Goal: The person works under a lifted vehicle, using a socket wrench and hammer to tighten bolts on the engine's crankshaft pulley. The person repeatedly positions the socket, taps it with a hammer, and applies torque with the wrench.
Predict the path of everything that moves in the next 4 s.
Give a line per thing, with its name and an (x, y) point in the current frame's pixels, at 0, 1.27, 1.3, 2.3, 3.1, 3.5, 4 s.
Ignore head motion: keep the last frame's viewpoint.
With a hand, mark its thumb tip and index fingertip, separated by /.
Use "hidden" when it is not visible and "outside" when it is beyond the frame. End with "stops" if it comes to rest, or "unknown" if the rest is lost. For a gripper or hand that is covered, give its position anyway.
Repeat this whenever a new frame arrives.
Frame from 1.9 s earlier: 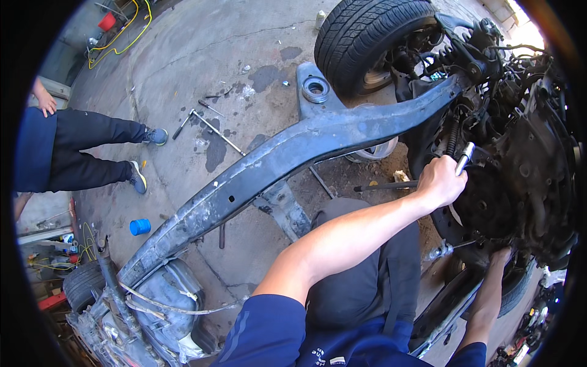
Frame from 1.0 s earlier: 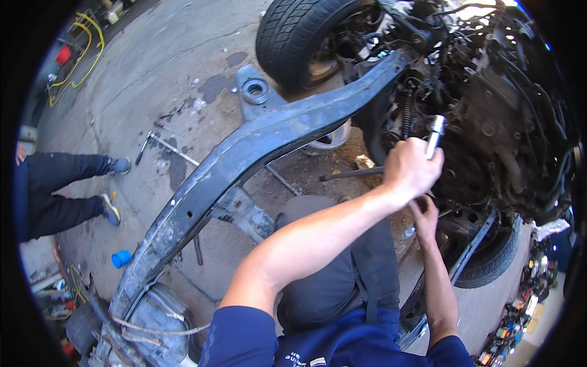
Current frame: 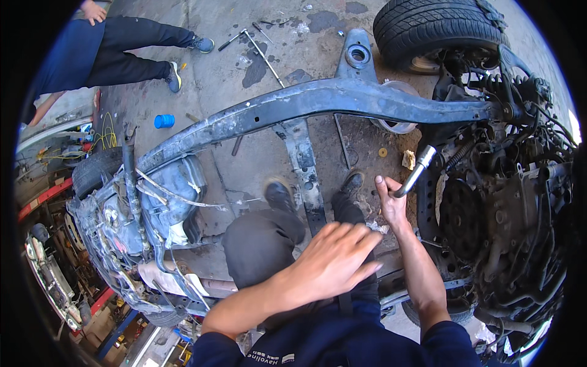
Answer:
long L-shaped socket wrench: (400, 193) hidden hidden (320, 230) (319, 214) (353, 243) (391, 272)
small chrome socket: (283, 86) (283, 86) (283, 86) (279, 101) (267, 46) (404, 195) (430, 253)
left hand: (375, 266)/(376, 236) (286, 97)/(287, 94) (286, 97)/(288, 95) (274, 97)/(279, 98) (262, 46)/(272, 55) (403, 211)/(422, 201) (431, 266)/(437, 251)
right hand: (376, 177)/(384, 196) (336, 231)/(339, 239) (336, 231)/(338, 239) (330, 220)/(329, 226) (330, 205)/(330, 219) (361, 235)/(356, 243) (392, 271)/(388, 269)

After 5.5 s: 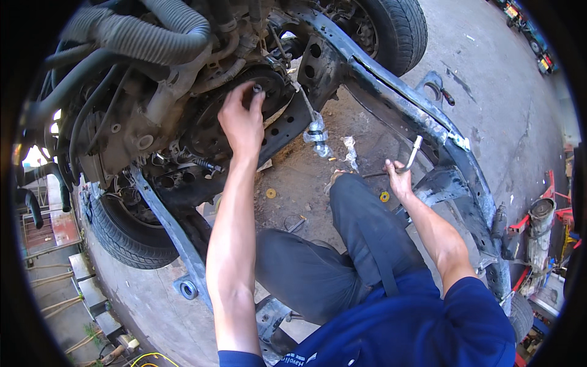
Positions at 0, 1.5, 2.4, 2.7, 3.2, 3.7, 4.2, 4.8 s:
long L-shaped socket wrench: (396, 171) (385, 174) (394, 145) (393, 144) (398, 148) (400, 147) (405, 145) (405, 145)
small chrome socket: (257, 89) (295, 124) (301, 136) (303, 135) (308, 134) (302, 133) (295, 121) (298, 164)
left hand: (261, 96)/(252, 84) (295, 123)/(292, 117) (307, 142)/(303, 130) (307, 141)/(303, 129) (311, 143)/(305, 128) (309, 139)/(302, 126) (295, 128)/(290, 117) (350, 315)/(351, 305)
right hand: (386, 160)/(386, 170) (375, 164)/(378, 176) (413, 116)/(411, 128) (411, 115)/(412, 128) (411, 129)/(429, 133) (418, 134)/(437, 139) (299, 121)/(299, 119) (294, 174)/(293, 171)

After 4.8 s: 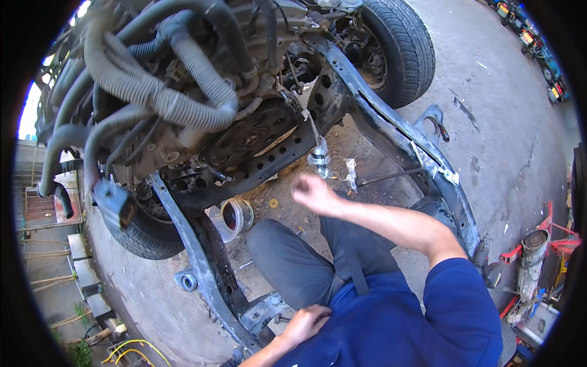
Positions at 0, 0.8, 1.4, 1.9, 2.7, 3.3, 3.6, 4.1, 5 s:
small chrome socket: (299, 186) hidden hidden (306, 202) (283, 133) (273, 102) (275, 100) (274, 101) (280, 88)
left hand: (329, 319)/(331, 310) (330, 327)/(317, 315) (285, 317)/(280, 301) outside/(289, 361) (252, 132)/(241, 118) (272, 106)/(271, 97) (274, 106)/(273, 97) (272, 106)/(267, 93) (280, 125)/(274, 115)
right hand: (294, 195)/(294, 191) (372, 303)/(366, 294) (306, 324)/(312, 316) (289, 208)/(298, 198) (252, 110)/(252, 108) (311, 81)/(311, 78) (299, 87)/(299, 84) (283, 105)/(281, 90) (281, 91)/(280, 83)

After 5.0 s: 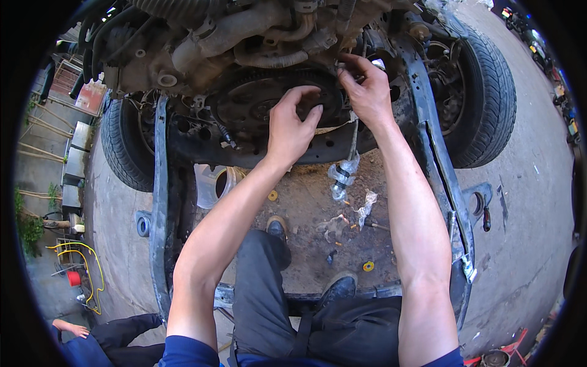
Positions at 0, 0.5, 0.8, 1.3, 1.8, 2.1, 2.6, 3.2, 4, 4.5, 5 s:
small chrome socket: (340, 66) (326, 71) (324, 75) (338, 75) stops
left hand: (317, 108)/(317, 92) (316, 87)/(319, 64) (321, 86)/(323, 65) (322, 83)/(327, 72) (322, 83)/(326, 71) (321, 81)/(326, 71) (321, 81)/(324, 70) (320, 79)/(322, 67) (317, 85)/(322, 72) (320, 89)/(325, 74) (320, 89)/(325, 74)
right hand: (339, 71)/(343, 61) (331, 73)/(337, 62) (329, 75)/(335, 65) (368, 67)/(367, 62) (346, 75)/(345, 70) (347, 77)/(346, 73) (345, 77)/(343, 73) (333, 88)/(342, 72) (332, 85)/(340, 70) (328, 80)/(337, 80) (328, 81)/(330, 81)

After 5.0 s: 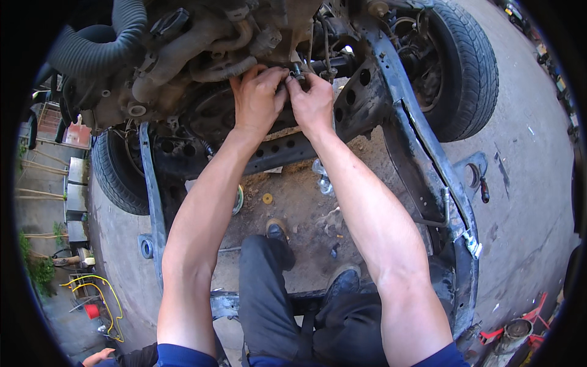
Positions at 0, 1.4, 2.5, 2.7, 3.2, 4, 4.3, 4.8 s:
left hand: (284, 88)/(286, 72) (257, 91)/(260, 73) (260, 86)/(261, 72) (261, 86)/(262, 72) (277, 89)/(284, 73) (283, 82)/(285, 73) (286, 78)/(285, 70) (288, 81)/(283, 74)
right hand: (290, 78)/(293, 78) (289, 71)/(292, 80) (294, 77)/(294, 79) (294, 76)/(296, 76) (294, 75)/(299, 75) (290, 75)/(295, 80) (339, 145)/(348, 134) (373, 221)/(378, 207)

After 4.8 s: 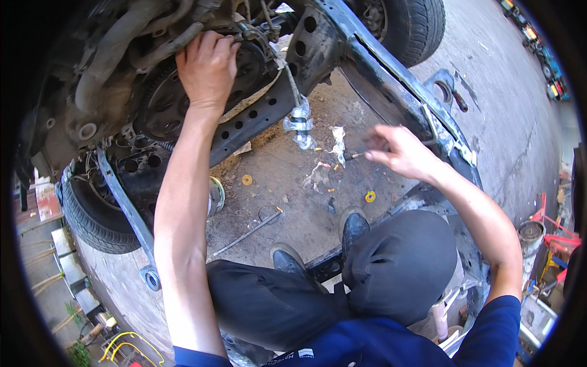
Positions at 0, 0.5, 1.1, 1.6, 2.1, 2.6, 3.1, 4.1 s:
left hand: (235, 44)/(229, 39) (239, 40)/(238, 38) (250, 36)/(248, 25) (245, 292)/(242, 289) (308, 305)/(309, 303) (321, 303)/(323, 300) (363, 325)/(364, 320) (311, 324)/(307, 330)
right hand: (368, 155)/(367, 140) (265, 31)/(250, 23) (270, 12)/outside (281, 12)/outside outside outside (290, 17)/outside (348, 236)/(346, 208)

